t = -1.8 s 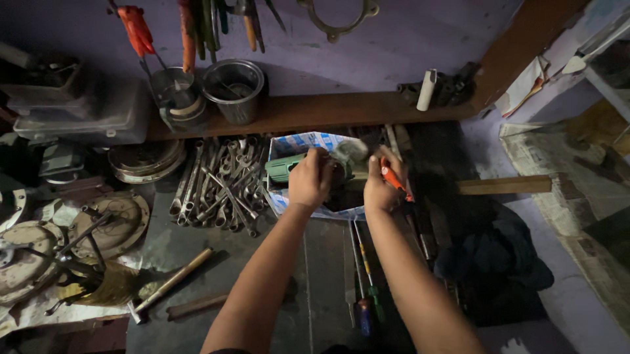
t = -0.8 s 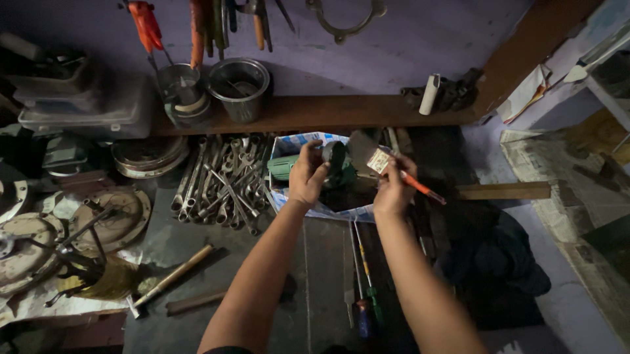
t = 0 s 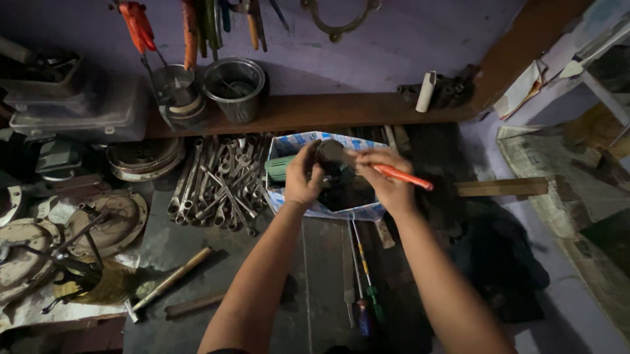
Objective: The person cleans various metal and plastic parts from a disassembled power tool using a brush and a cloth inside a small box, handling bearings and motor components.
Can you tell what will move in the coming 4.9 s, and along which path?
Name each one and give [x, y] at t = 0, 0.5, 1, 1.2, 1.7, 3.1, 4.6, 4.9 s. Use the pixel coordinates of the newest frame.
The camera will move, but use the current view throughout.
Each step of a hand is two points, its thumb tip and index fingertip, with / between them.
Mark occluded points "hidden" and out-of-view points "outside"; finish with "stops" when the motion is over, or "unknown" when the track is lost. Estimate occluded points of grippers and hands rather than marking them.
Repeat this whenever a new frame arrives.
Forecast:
orange-handled paintbrush: [374, 166] [375, 161] [375, 162] [378, 161] [382, 157] [395, 152] [374, 161] [378, 153]
left hand: [317, 166]/[319, 141] [322, 168]/[322, 142] [322, 168]/[321, 141] [324, 172]/[325, 146] [331, 178]/[334, 149] [339, 183]/[327, 146] [335, 183]/[329, 148] [333, 179]/[325, 153]
right hand: [359, 169]/[360, 163] [363, 161]/[364, 157] [361, 164]/[360, 160] [369, 161]/[368, 158] [370, 150]/[374, 130] [382, 149]/[381, 140] [353, 159]/[351, 151] [362, 148]/[361, 142]

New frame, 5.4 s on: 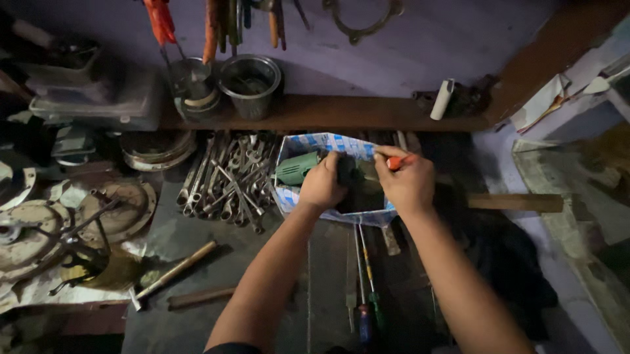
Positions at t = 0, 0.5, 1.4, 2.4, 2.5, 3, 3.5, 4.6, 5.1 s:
orange-handled paintbrush: [391, 164] [392, 168] [393, 177] [394, 173] [392, 172] [391, 176] [397, 177] [425, 172] [395, 184]
grey metal gear housing: [345, 169] [343, 169] [342, 161] [350, 154] [349, 152] [362, 149] [362, 149] [366, 117] [359, 135]
blue and white cardboard box: [339, 185] [339, 185] [339, 185] [346, 177] [346, 176] [345, 175] [352, 177] [351, 184] [352, 183]
left hand: [342, 184]/[338, 156] [349, 179]/[336, 154] [344, 177]/[344, 144] [345, 171]/[344, 159] [345, 170]/[342, 159] [351, 187]/[343, 172] [367, 209]/[382, 192] [359, 146]/[348, 108] [346, 187]/[350, 126]
right hand: [377, 157]/[380, 149] [379, 162]/[382, 154] [383, 172]/[386, 157] [384, 169]/[389, 160] [382, 169]/[388, 159] [381, 170]/[385, 161] [387, 171]/[392, 162] [412, 159]/[417, 150] [390, 179]/[382, 175]

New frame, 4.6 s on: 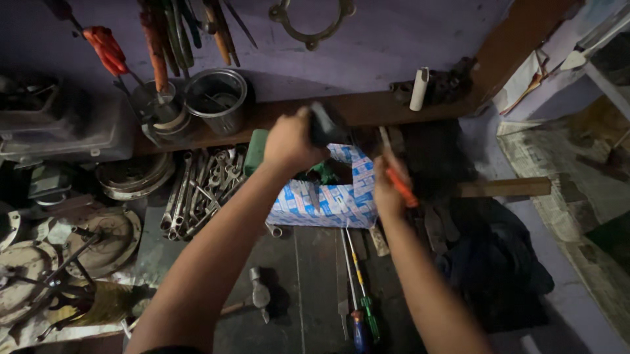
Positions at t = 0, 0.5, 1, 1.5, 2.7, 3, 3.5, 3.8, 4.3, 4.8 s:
orange-handled paintbrush: [393, 172] [364, 188] [421, 175] [382, 176] [373, 183] [375, 182] [373, 184] [372, 185] [371, 188] [370, 191]
grey metal gear housing: [325, 125] [322, 143] [309, 151] stops
left hand: [322, 155]/[307, 118] [317, 195]/[310, 136] [335, 236]/[314, 233] [323, 248]/[323, 242] [341, 203]/[340, 198] [344, 204]/[343, 201] [328, 185]/[323, 173] [320, 193]/[311, 165] [327, 197]/[319, 171] [325, 192]/[318, 171]
right hand: [377, 160]/[384, 150] [358, 183]/[350, 180] [418, 172]/[413, 168] [376, 186]/[375, 172] [372, 183]/[369, 173] [373, 181]/[369, 171] [369, 189]/[367, 173] [368, 191]/[365, 177] [368, 192]/[364, 179] [365, 182]/[357, 179]

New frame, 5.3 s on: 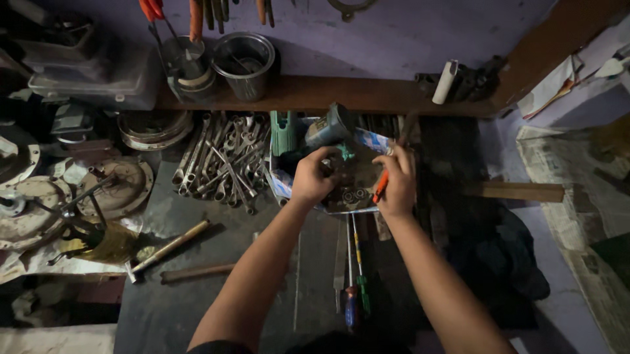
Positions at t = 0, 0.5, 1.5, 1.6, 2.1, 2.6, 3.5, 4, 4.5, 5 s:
orange-handled paintbrush: [388, 169] [413, 157] [372, 169] [377, 165] [386, 155] [407, 146] [367, 158] [368, 165] [376, 163] [389, 161]
right hand: [382, 170]/[376, 159] [409, 159]/[423, 150] [361, 177]/[367, 168] [372, 175]/[377, 162] [382, 162]/[388, 151] [398, 146]/[412, 138] [356, 163]/[365, 152] [356, 170]/[366, 159] [369, 170]/[377, 156] [377, 160]/[388, 156]

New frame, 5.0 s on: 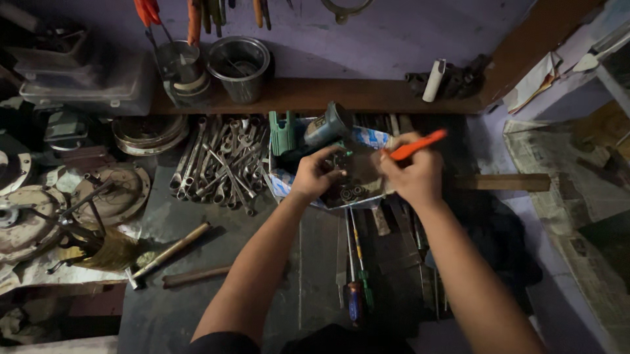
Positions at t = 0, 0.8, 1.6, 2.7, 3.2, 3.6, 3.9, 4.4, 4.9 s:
orange-handled paintbrush: [394, 155] [396, 149] [392, 152] [397, 150] [373, 164] [394, 158] [404, 153] [388, 156] [388, 157]
right hand: [382, 155]/[393, 151] [385, 149]/[393, 146] [381, 155]/[383, 148] [386, 148]/[395, 142] [362, 167]/[367, 163] [386, 158]/[392, 154] [392, 148]/[400, 148] [376, 157]/[383, 152] [376, 156]/[384, 147]

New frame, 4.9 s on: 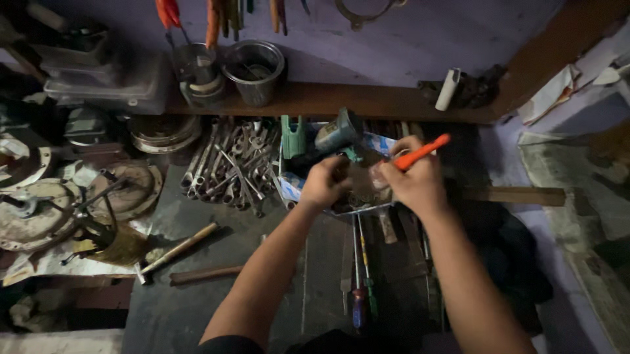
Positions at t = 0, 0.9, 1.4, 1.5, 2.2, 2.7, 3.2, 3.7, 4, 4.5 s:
orange-handled paintbrush: [398, 165] [412, 159] [409, 159] [396, 168] [414, 155] [397, 166] [383, 174] [387, 174] [401, 166] [389, 170]
left hand: [351, 183]/[348, 163] [352, 178]/[343, 156] [354, 179]/[343, 157] [355, 178]/[344, 154] [342, 164]/[340, 151] [331, 157]/[338, 161] stops
right hand: [386, 164]/[395, 154] [402, 154]/[414, 147] [399, 155]/[409, 154] [384, 165]/[395, 163] [409, 151]/[422, 145] [382, 167]/[390, 166] [371, 172]/[378, 173] [371, 178]/[380, 177] [389, 166]/[398, 165] [373, 167]/[382, 169]

